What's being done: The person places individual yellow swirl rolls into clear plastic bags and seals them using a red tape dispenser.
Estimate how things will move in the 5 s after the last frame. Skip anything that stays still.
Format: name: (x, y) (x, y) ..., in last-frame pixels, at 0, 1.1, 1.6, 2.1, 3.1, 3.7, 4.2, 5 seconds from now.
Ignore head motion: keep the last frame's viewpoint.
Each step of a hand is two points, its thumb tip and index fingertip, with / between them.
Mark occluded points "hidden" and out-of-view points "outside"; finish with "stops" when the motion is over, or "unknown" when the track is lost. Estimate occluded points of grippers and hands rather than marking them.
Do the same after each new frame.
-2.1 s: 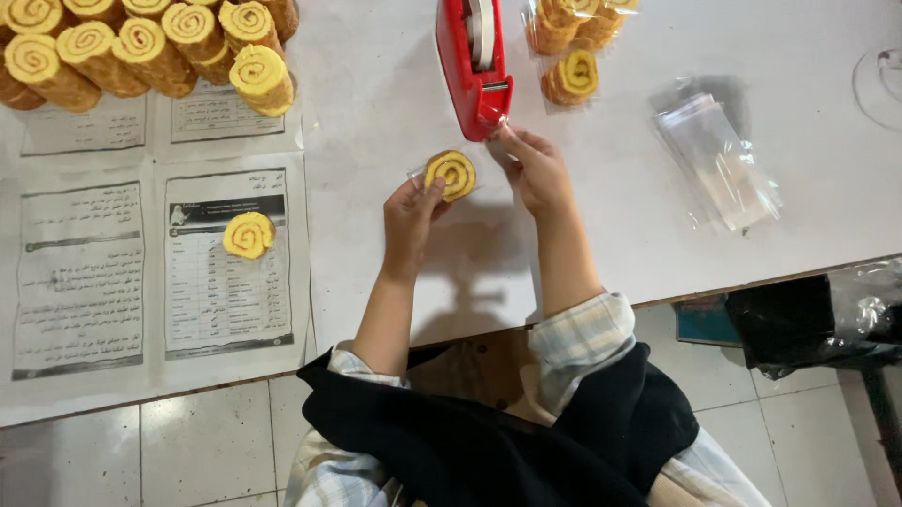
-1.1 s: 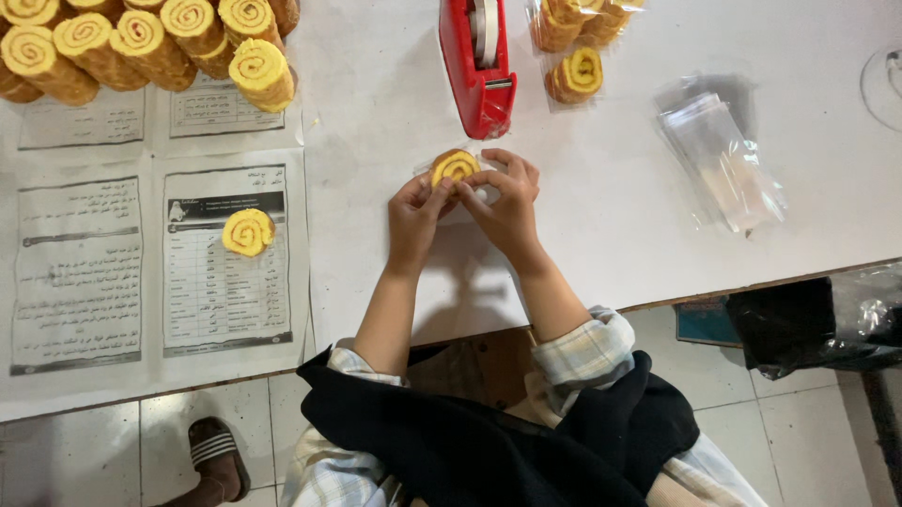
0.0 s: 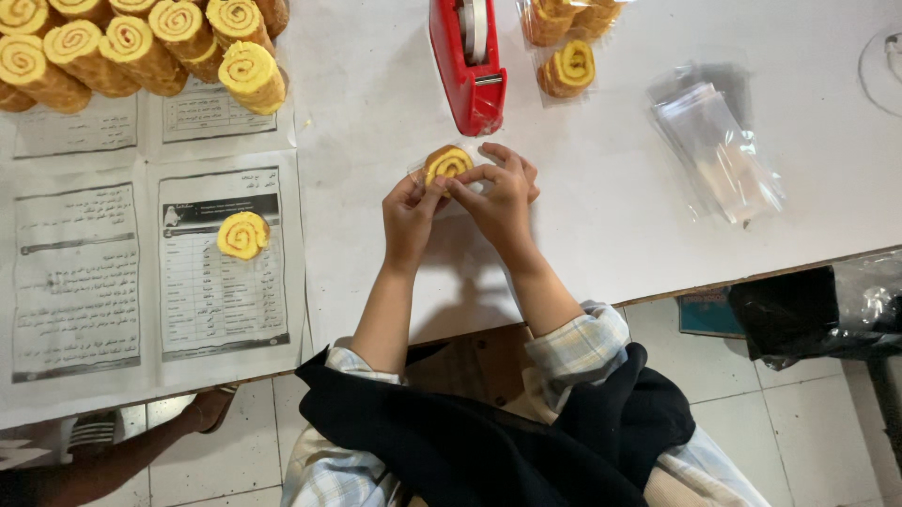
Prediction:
yellow swirl roll in clear bag: (448, 166) (459, 175) (469, 181) (514, 153) (571, 55) (582, 55) stops
left hand: (447, 172)/(441, 165) (448, 177)/(447, 167) (449, 184)/(437, 161) (447, 178)/(437, 159) (454, 182)/(454, 165) (457, 181)/(454, 167) (455, 186)/(451, 172) (450, 191)/(454, 177)
right hand: (447, 185)/(461, 184) (449, 180)/(462, 164) (468, 189)/(479, 170) (518, 161)/(519, 133) (537, 95)/(573, 48) (651, 168)/(686, 145) (681, 169)/(689, 161) (709, 170)/(715, 160)

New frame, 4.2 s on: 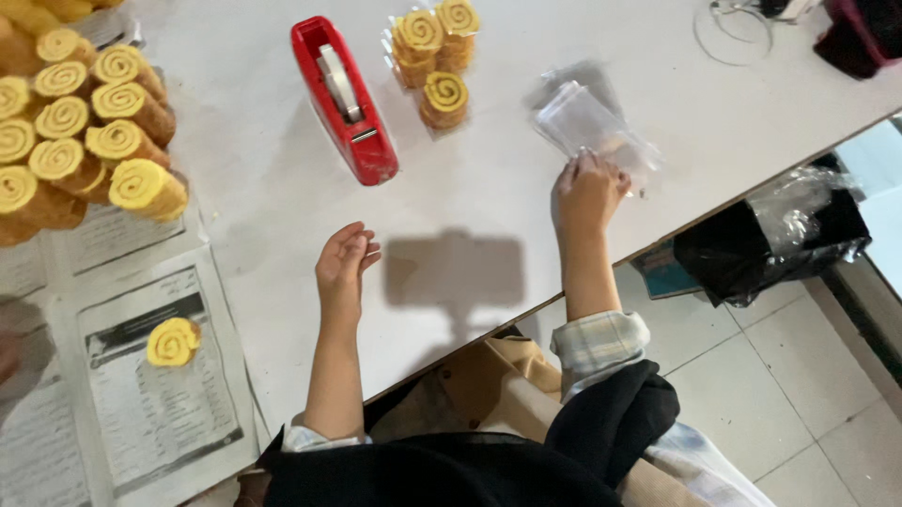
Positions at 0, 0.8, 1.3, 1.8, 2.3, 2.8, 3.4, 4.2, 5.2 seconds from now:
yellow swirl roll: (173, 342) (173, 342) (173, 342) (173, 342) (173, 342) (173, 342) (173, 342) (173, 342) (231, 264)
clear plastic bag: (595, 135) (601, 134) (584, 157) (530, 167) (407, 216) (355, 224) (341, 219) (321, 235) (346, 233)
left hand: (363, 240)/(359, 226) (362, 244)/(364, 229) (364, 250)/(363, 247) (372, 240)/(372, 251) (394, 217)/(404, 211) (348, 215)/(344, 199) (342, 216)/(334, 197) (295, 206)/(329, 189) (251, 222)/(321, 188)
right hand: (572, 163)/(577, 154) (588, 160)/(590, 150) (594, 163)/(587, 155) (558, 163)/(549, 173) (430, 262)/(426, 254) (399, 256)/(402, 265) (366, 227)/(373, 181) (244, 339)/(191, 287) (232, 289)/(212, 228)

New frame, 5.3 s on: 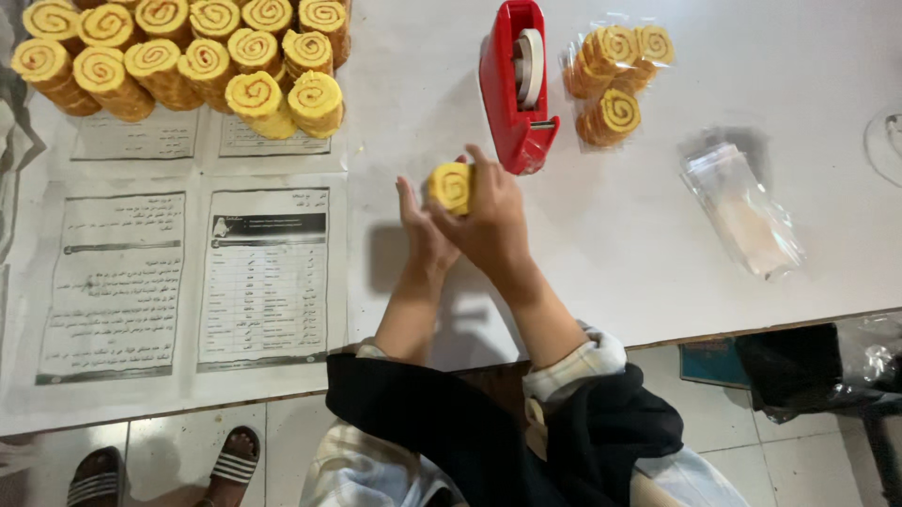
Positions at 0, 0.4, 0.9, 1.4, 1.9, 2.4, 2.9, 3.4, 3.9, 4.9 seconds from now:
yellow swirl roll: (451, 187) (487, 195) (487, 200) (499, 211) (513, 221) (519, 220) (513, 220) (511, 218) (516, 214) (521, 217)
clear plastic bag: (444, 197) (480, 185) (476, 193) (493, 215) (510, 217) (511, 211) (503, 206) (501, 205) (508, 205) (511, 209)
left hand: (397, 174)/(461, 159) (410, 179)/(475, 166) (412, 176)/(478, 160) (440, 174)/(489, 171) (461, 176)/(509, 179) (499, 203)/(513, 178) (512, 227)/(508, 179) (507, 222)/(502, 178) (501, 207)/(506, 178) (497, 195)/(517, 182)
right hand: (430, 200)/(466, 141) (466, 212)/(517, 152) (462, 215)/(520, 156) (479, 238)/(532, 168) (545, 258)/(542, 247) (532, 226)/(541, 221) (533, 218)/(543, 202) (521, 249)/(537, 199) (521, 239)/(536, 203) (540, 223)/(545, 221)

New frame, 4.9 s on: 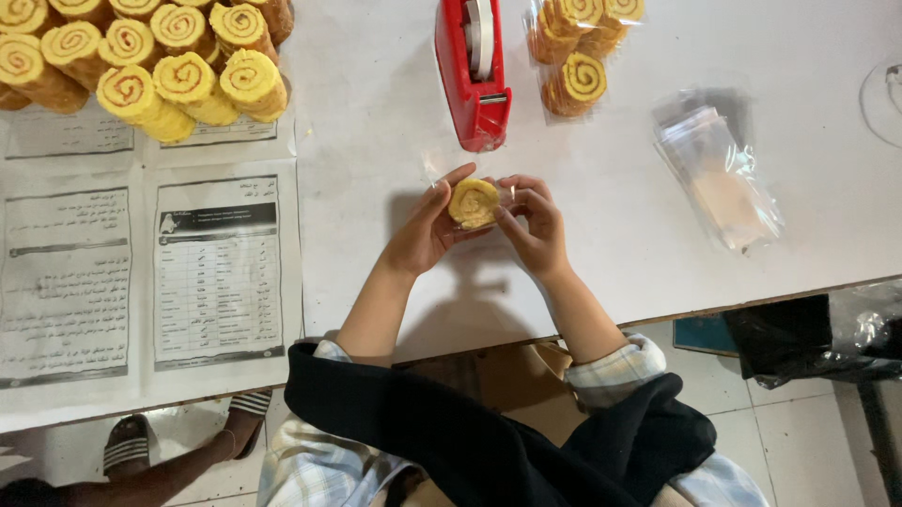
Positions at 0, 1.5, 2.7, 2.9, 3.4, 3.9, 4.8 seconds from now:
clear plastic bag: (464, 196) (464, 193) (469, 201) (469, 201) (480, 209) (479, 219) (482, 217)
left hand: (445, 182)/(470, 166) (467, 207)/(465, 163) (472, 214)/(479, 172) (472, 214)/(481, 172) (470, 207)/(471, 167) (473, 203)/(474, 177) (477, 225)/(465, 169)
right hand: (494, 209)/(500, 207) (515, 195)/(500, 198) (487, 212)/(487, 204) (488, 212)/(488, 205) (494, 211)/(500, 212) (490, 213)/(493, 211) (516, 192)/(493, 202)

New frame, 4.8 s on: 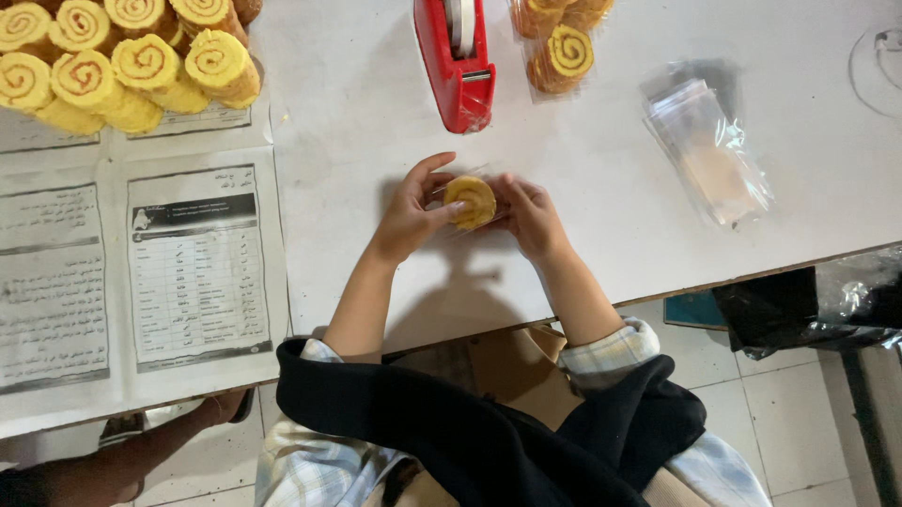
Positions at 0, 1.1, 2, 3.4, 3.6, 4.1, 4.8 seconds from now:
left hand: (465, 209)/(450, 151) (456, 177)/(451, 191) (455, 175)/(452, 172) (466, 179)/(465, 171) (467, 180)/(466, 172) (464, 176)/(463, 168) (462, 171)/(467, 172)
right hand: (504, 173)/(480, 185) (491, 181)/(489, 175) (485, 188)/(484, 173) (483, 179)/(485, 180) (488, 179)/(489, 178) (510, 165)/(507, 174) (470, 214)/(469, 197)

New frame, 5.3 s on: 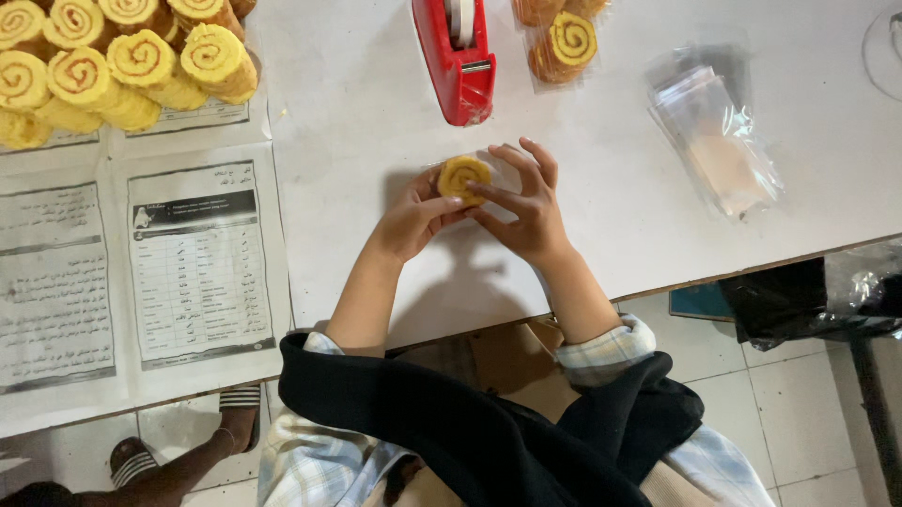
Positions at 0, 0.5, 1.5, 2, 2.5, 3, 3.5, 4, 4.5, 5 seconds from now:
yellow swirl roll: (464, 180) (461, 179) (434, 159) (432, 159) (430, 159) (446, 165) stops
clear plastic bag: (465, 180) (463, 179) (434, 159) (432, 159) (430, 159) (446, 165) (448, 162) stops
left hand: (467, 200)/(466, 162) (461, 186)/(459, 159) (435, 165)/(441, 145) (432, 165)/(438, 144) (431, 162)/(422, 143) (453, 168)/(449, 147) (454, 172)/(450, 152) stops
right hand: (467, 208)/(469, 186) (469, 202)/(467, 186) (474, 50)/(512, 56) (486, 64)/(493, 97) (461, 118)/(461, 126) (468, 171)/(466, 166) (457, 183)/(463, 179) (455, 182)/(460, 175) (456, 181)/(463, 174) (455, 187)/(486, 141)

